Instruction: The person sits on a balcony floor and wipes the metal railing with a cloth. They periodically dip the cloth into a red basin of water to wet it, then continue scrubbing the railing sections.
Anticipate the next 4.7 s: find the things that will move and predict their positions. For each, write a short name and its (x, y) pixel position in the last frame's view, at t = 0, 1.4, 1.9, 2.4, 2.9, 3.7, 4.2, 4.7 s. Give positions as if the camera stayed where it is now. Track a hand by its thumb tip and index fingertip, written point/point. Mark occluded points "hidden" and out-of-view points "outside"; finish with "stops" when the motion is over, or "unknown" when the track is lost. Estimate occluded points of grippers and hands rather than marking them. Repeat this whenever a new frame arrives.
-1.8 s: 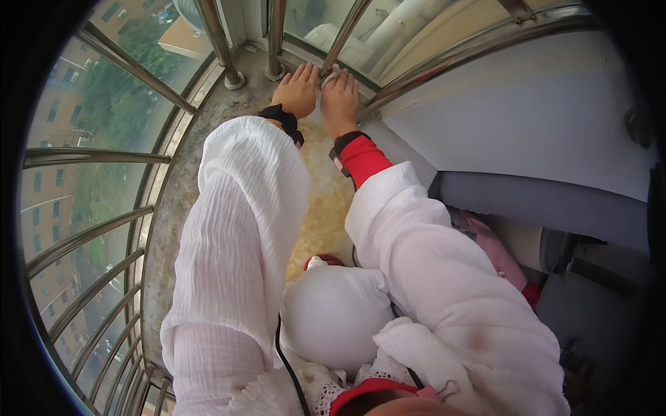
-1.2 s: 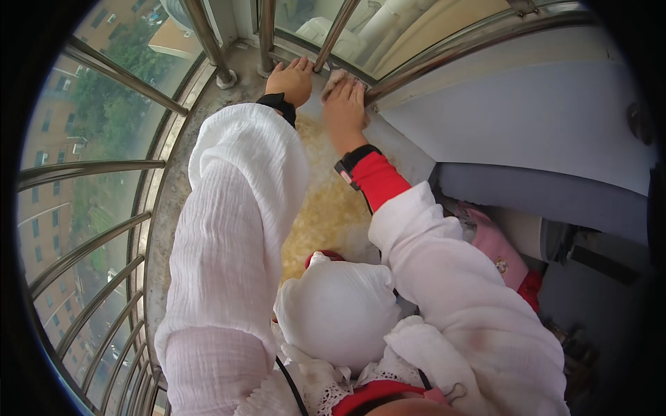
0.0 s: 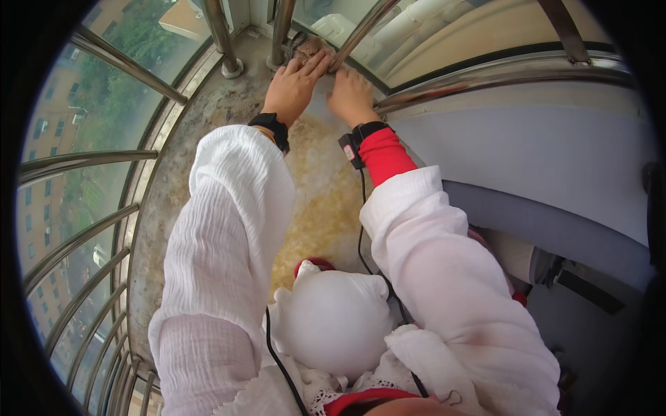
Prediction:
gray-brown cleaning cloth: (310, 50) outside (378, 35) (301, 51) outside (310, 55) hidden hidden
left hand: (310, 76)/(325, 59) outside (375, 41)/(370, 23) (292, 60)/(291, 44) outside (303, 70)/(304, 51) unknown
right hand: (327, 94)/(338, 72) (333, 86)/(342, 71) (324, 90)/(335, 68) (338, 88)/(341, 70) (338, 87)/(339, 73) (337, 86)/(341, 68) (270, 84)/(277, 75) unknown

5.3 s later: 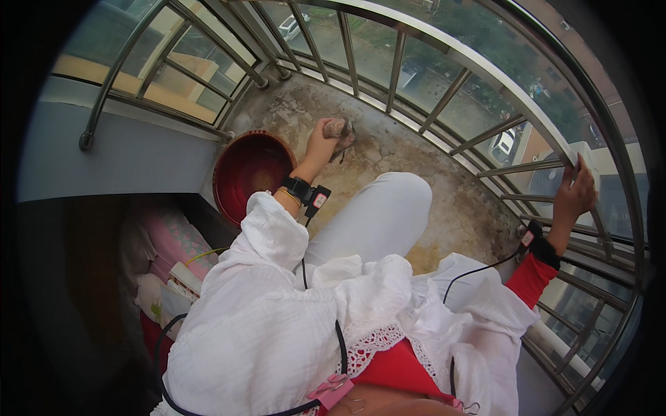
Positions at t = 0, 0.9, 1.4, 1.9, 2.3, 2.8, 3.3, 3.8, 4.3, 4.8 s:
gray-brown cleaning cloth: (339, 133) (371, 96) (368, 96) (379, 106) (377, 108) (401, 128) (400, 124) (415, 148) (434, 150) (440, 144)
left hand: (339, 135)/(337, 121) (371, 104)/(371, 91) (368, 109)/(376, 94) (368, 113)/(378, 100) (371, 114)/(381, 102) (392, 127)/(400, 116) (404, 136)/(416, 121) (405, 149)/(412, 140) (412, 138)/(419, 127) (395, 138)/(410, 123)
right hand: (568, 164)/(578, 151) (438, 154)/(431, 135) (404, 139)/(406, 119) (404, 138)/(405, 119) (404, 139)/(405, 119) (431, 162)/(433, 144) (432, 167)/(437, 145) (432, 167)/(436, 145) (435, 154)/(443, 146) (432, 152)/(436, 141)

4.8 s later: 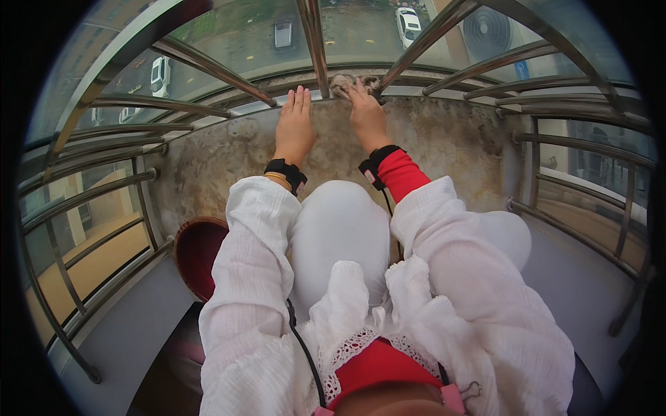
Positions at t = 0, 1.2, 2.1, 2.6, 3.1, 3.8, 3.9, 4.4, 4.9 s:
gray-brown cleaning cloth: (356, 87) (407, 92) (443, 104) (420, 96) (426, 90) (474, 100) (469, 105) (468, 96) (480, 100)
left hand: (304, 120)/(307, 92) (295, 120)/(305, 91) (392, 120)/(394, 109) (389, 108)/(396, 85) (387, 109)/(396, 84) (444, 113)/(452, 94) (444, 111)/(450, 91) (435, 111)/(446, 92) (428, 111)/(444, 91)
right hand: (354, 103)/(349, 89) (400, 103)/(400, 83) (439, 120)/(441, 109) (429, 111)/(431, 95) (416, 101)/(429, 91) (462, 104)/(481, 99) (455, 108)/(465, 105) (463, 96)/(464, 97) (478, 107)/(477, 104)

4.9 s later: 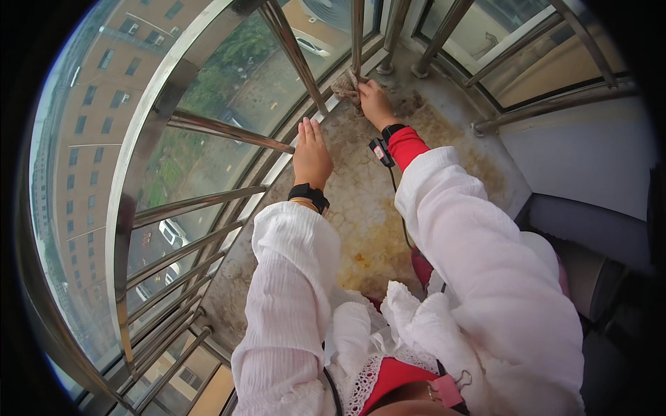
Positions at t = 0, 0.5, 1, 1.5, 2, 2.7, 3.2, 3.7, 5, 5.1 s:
gray-brown cleaning cloth: (349, 87) (366, 76) (375, 57) (411, 86) (362, 140) (233, 320) (203, 280) (211, 278) (194, 298) (193, 306)
left hand: (319, 149)/(312, 122) (357, 124)/(345, 98) (346, 121)/(340, 94) (346, 121)/(340, 94) (364, 112)/(360, 113) (232, 320)/(222, 317) (211, 274)/(205, 272) (216, 282)/(208, 276) (202, 297)/(196, 293) (200, 298)/(193, 295)
right hand: (353, 95)/(351, 93) (363, 81)/(363, 78) (379, 58)/(380, 59) (420, 87)/(421, 86) (357, 121)/(351, 117) (254, 262)/(247, 255) (228, 258)/(211, 252) (230, 257)/(214, 254) stops

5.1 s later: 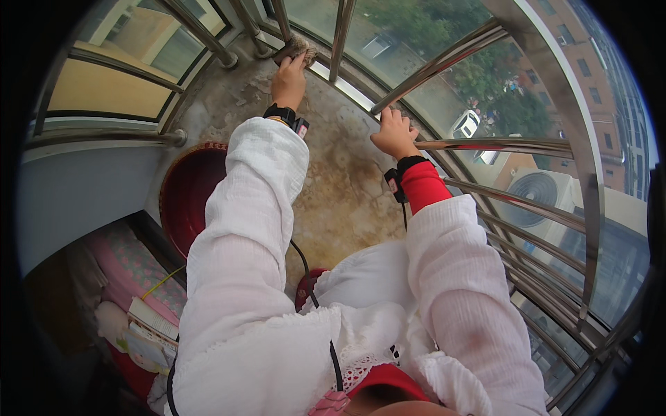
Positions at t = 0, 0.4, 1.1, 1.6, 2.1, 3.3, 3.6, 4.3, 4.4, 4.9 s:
gray-brown cleaning cloth: (296, 51) (310, 57) (280, 44) (269, 33) (281, 55) (201, 66) (208, 63) (188, 84) (185, 91) (185, 102)
left hand: (313, 68)/(316, 56) (313, 68)/(317, 60) (274, 39)/(275, 40) (272, 38)/(279, 28) (279, 52)/(281, 44) (199, 75)/(199, 74) (205, 68)/(204, 69) (205, 83)/(204, 75) (199, 101)/(198, 97) (179, 105)/(173, 102)
right hand: (379, 135)/(382, 111) (379, 135)/(382, 111) (380, 138)/(387, 116) (380, 138)/(385, 116) (383, 138)/(388, 114) (323, 107)/(328, 95) (315, 62)/(320, 48) (314, 65)/(315, 57) stops

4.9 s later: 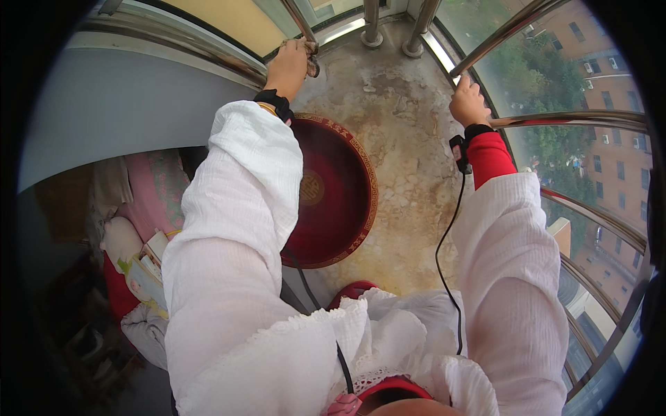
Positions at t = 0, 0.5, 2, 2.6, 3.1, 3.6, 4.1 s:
gray-brown cleaning cloth: (309, 58) (267, 68) (186, 44) hidden hidden hidden hidden
left hand: (301, 58)/(295, 52) (293, 72)/(288, 66) (203, 24)/(211, 43) unknown

